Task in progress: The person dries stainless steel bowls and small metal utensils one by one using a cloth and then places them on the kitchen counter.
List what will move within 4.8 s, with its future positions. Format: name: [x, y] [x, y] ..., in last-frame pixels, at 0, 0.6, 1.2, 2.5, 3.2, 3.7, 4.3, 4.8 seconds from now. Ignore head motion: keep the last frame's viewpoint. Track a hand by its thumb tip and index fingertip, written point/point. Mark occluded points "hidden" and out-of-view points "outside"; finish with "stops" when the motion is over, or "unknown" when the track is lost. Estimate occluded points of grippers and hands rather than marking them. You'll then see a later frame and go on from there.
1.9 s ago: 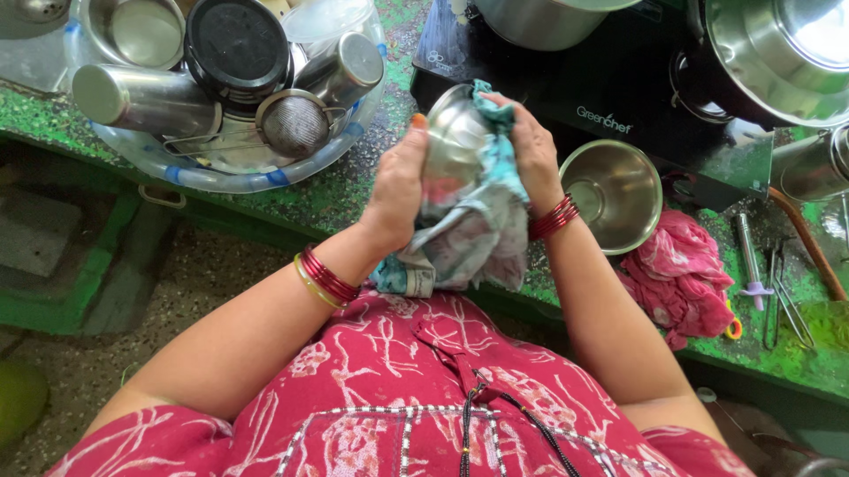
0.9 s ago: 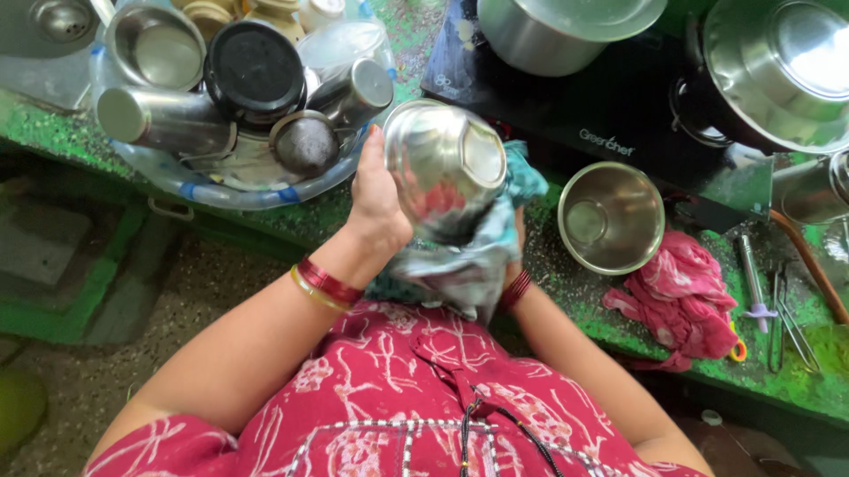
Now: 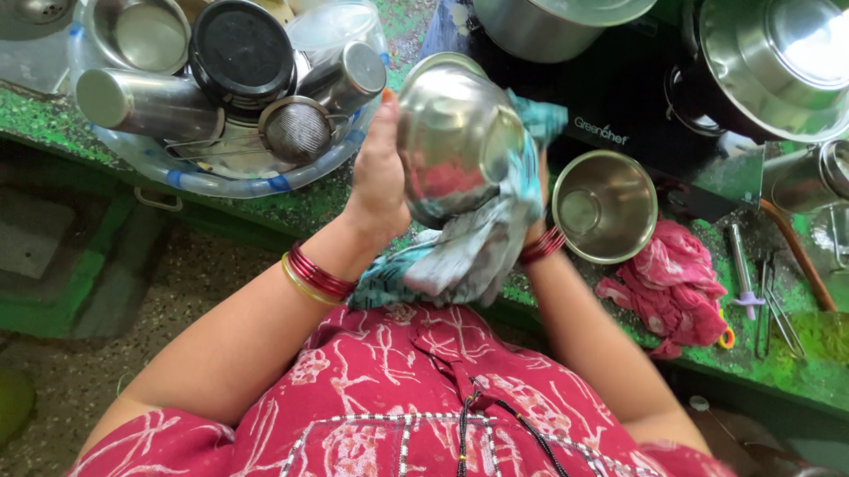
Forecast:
fluted stainless steel bowl: [458, 139] [454, 131] [450, 124] [468, 156] [481, 169] [474, 196] [424, 242] [458, 157]
teal and grey patterned cloth: [480, 232] [452, 187] [446, 229] [465, 221] [513, 265] [576, 287] [471, 303] [471, 277]
left hand: [385, 101]/[433, 100] [428, 126]/[456, 142] [371, 102]/[420, 93] [450, 160]/[443, 186] [500, 235]/[469, 236] [459, 187]/[429, 200] [462, 180]/[431, 189] [451, 170]/[416, 129]
right hand: [495, 147]/[498, 111] [461, 163]/[452, 127] [458, 202]/[478, 169] [485, 139]/[478, 124] [481, 208]/[471, 189] [516, 245]/[510, 223] [453, 289]/[439, 274] [439, 248]/[420, 216]

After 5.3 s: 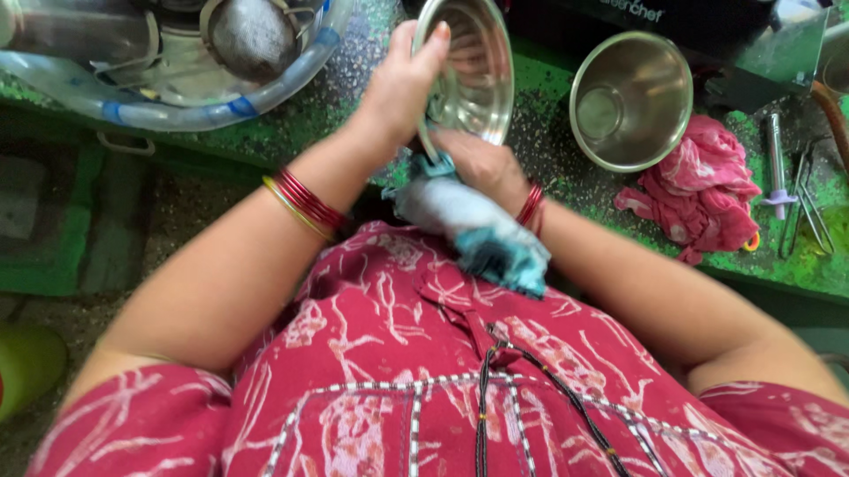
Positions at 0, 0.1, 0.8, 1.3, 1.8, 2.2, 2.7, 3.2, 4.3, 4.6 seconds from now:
fluted stainless steel bowl: [467, 73] [452, 86] [454, 51] [457, 56] [452, 72] [439, 82] [446, 103] [443, 100] [454, 51] [439, 65]
teal and grey patterned cloth: [471, 223] [487, 209] [460, 191] [461, 184] [482, 160] [482, 65] [502, 124] [478, 128] [460, 131] [435, 131]
left hand: [441, 33]/[434, 28] [430, 38]/[427, 53] [431, 58]/[390, 5] [449, 70]/[391, 17] [420, 71]/[425, 52] [412, 69]/[405, 38] [421, 84]/[411, 55] [419, 67]/[417, 51] [417, 44]/[383, 29] [410, 37]/[415, 19]
right hand: [434, 171]/[420, 125] [464, 172]/[440, 144] [459, 169]/[430, 128] [460, 155]/[445, 134] [525, 126]/[510, 97] [499, 89]/[519, 6] [432, 158]/[416, 119] [448, 166]/[435, 143] [458, 139]/[454, 106] [440, 155]/[428, 130]

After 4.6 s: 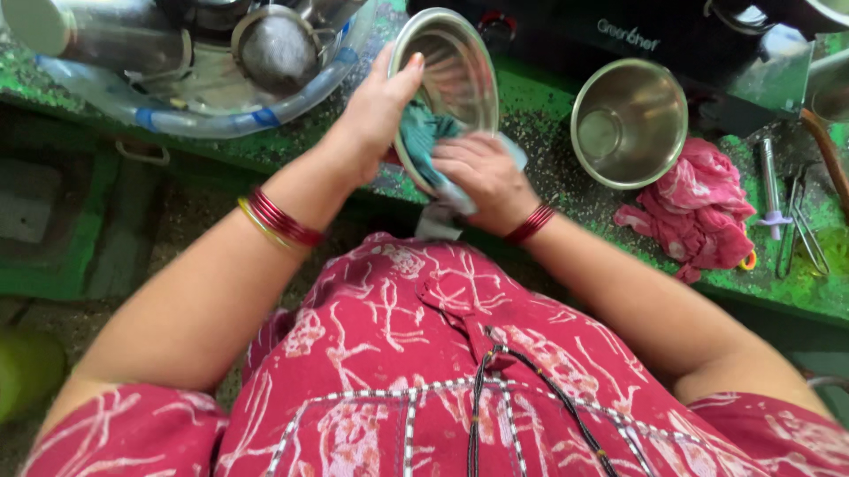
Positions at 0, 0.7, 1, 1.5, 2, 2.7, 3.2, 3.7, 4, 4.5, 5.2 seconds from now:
fluted stainless steel bowl: [443, 95] [455, 75] [447, 93] [450, 93] [453, 100] [455, 112] [448, 99] [473, 67] [465, 107] [457, 107] [469, 72]
teal and grey patterned cloth: [438, 156] [452, 137] [425, 164] [428, 162] [434, 164] [465, 147] [456, 157] [463, 160] [450, 167] [449, 163] [457, 149]
left hand: [416, 69]/[421, 52] [427, 62]/[403, 30] [425, 78]/[420, 42] [426, 83]/[421, 46] [435, 80]/[433, 55] [432, 88]/[431, 51] [420, 80]/[414, 44] [468, 68]/[419, 1] [448, 82]/[446, 44] [434, 83]/[434, 41] [462, 97]/[407, 32]
right hand: [441, 179]/[430, 156] [461, 159]/[452, 124] [434, 187]/[425, 156] [441, 184]/[429, 154] [442, 179]/[436, 152] [458, 174]/[435, 144] [437, 172]/[430, 137] [449, 154]/[458, 118] [464, 179]/[452, 158] [462, 180]/[451, 158] [445, 170]/[460, 126]

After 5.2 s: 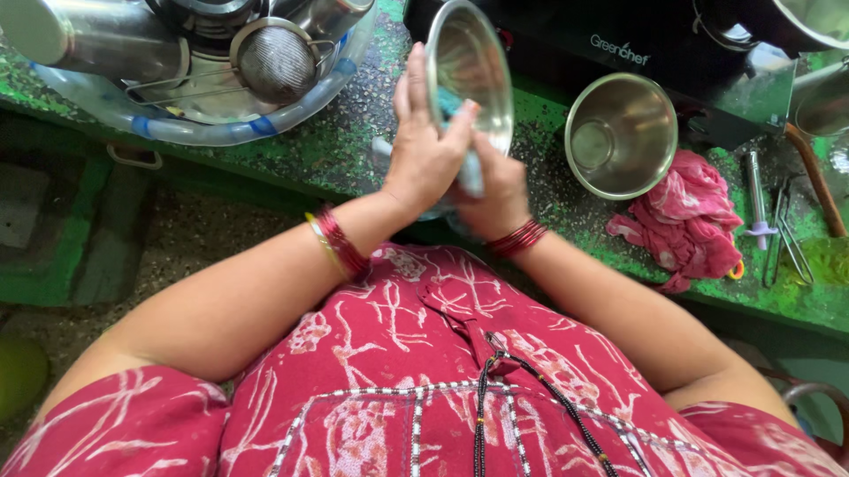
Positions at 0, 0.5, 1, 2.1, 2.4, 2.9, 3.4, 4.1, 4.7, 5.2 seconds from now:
fluted stainless steel bowl: [471, 82] [471, 99] [457, 118] [471, 141] [463, 156] [453, 143] [458, 158] [464, 149] [483, 107] [469, 99]
teal and grey patterned cloth: [459, 156] [449, 158] [439, 168] [453, 187] [465, 177] [454, 172] [476, 181] [462, 187] [477, 166] [462, 159]
left hand: [464, 105]/[412, 42] [451, 94]/[415, 44] [433, 112]/[414, 78] [437, 114]/[436, 93] [447, 118]/[445, 95] [438, 109]/[440, 82] [447, 128]/[453, 98] [445, 117]/[449, 96] [463, 100]/[444, 63] [453, 110]/[415, 62]
right hand: [447, 177]/[462, 134] [439, 176]/[446, 134] [442, 202]/[440, 160] [451, 192]/[427, 158] [468, 176]/[441, 140] [453, 185]/[432, 148] [466, 163]/[439, 147] [469, 213]/[455, 190] [480, 183]/[472, 154] [465, 182]/[463, 157]

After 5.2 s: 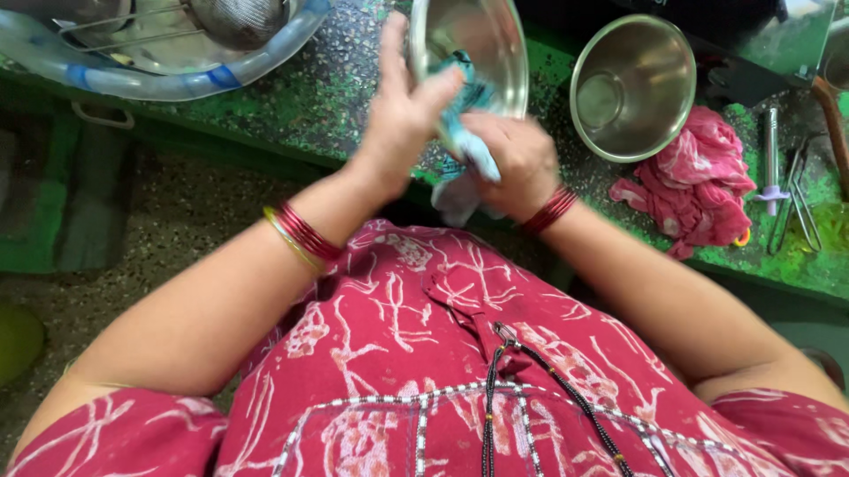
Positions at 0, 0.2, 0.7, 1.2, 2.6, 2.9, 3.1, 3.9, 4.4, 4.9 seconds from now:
fluted stainless steel bowl: [470, 64] [466, 69] [463, 87] [469, 92] [459, 113] [474, 92] [456, 97] [488, 72] [482, 71] [456, 99]
teal and grey patterned cloth: [462, 133] [441, 146] [437, 164] [442, 152] [460, 142] [437, 143] [449, 138] [440, 132] stops
left hand: [452, 77]/[408, 20] [436, 72]/[407, 10] [439, 76]/[431, 35] [439, 75]/[436, 30] [428, 75]/[427, 49] [425, 45]/[421, 33] [421, 46]/[429, 60] [453, 47]/[443, 28] [444, 48]/[429, 9] [430, 53]/[441, 22]
right hand: [465, 157]/[463, 130] [444, 167]/[438, 127] [431, 178]/[430, 142] [451, 199]/[440, 148] [446, 146]/[431, 110] [423, 169]/[433, 128] [443, 165]/[449, 133] [449, 140]/[453, 105] [438, 146]/[440, 110] [447, 175]/[435, 145]

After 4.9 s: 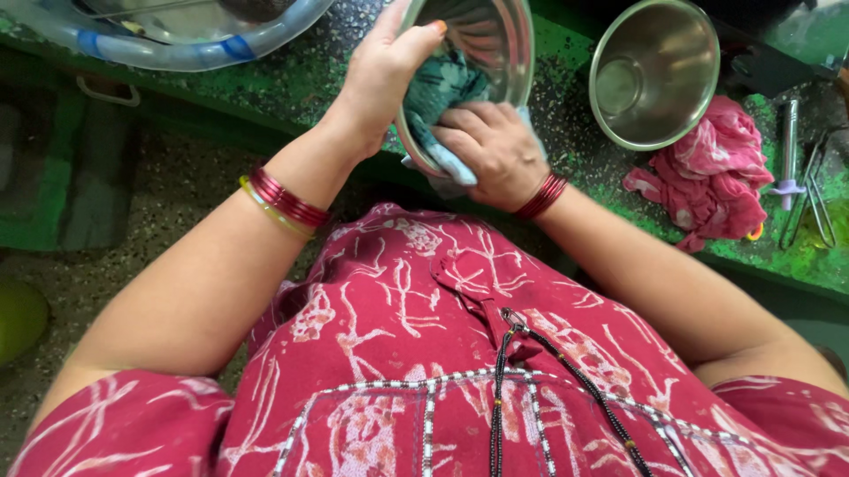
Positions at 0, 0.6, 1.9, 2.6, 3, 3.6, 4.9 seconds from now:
fluted stainless steel bowl: [466, 77] [468, 77] [452, 81] [491, 66] [474, 67] [455, 84] [457, 100]
teal and grey patterned cloth: [448, 113] [452, 121] [460, 122] [485, 116] [457, 116] [462, 119] [458, 109]
left hand: [441, 26]/outside [440, 36]/[442, 1] [424, 30]/[421, 5] [474, 78]/[432, 8] [448, 41]/outside [436, 75]/[423, 23] [421, 71]/[418, 31]
right hand: [454, 157]/[442, 125] [451, 142]/[425, 109] [466, 141]/[453, 120] [485, 130]/[475, 108] [464, 138]/[452, 114] [470, 152]/[450, 130] [443, 146]/[430, 85]

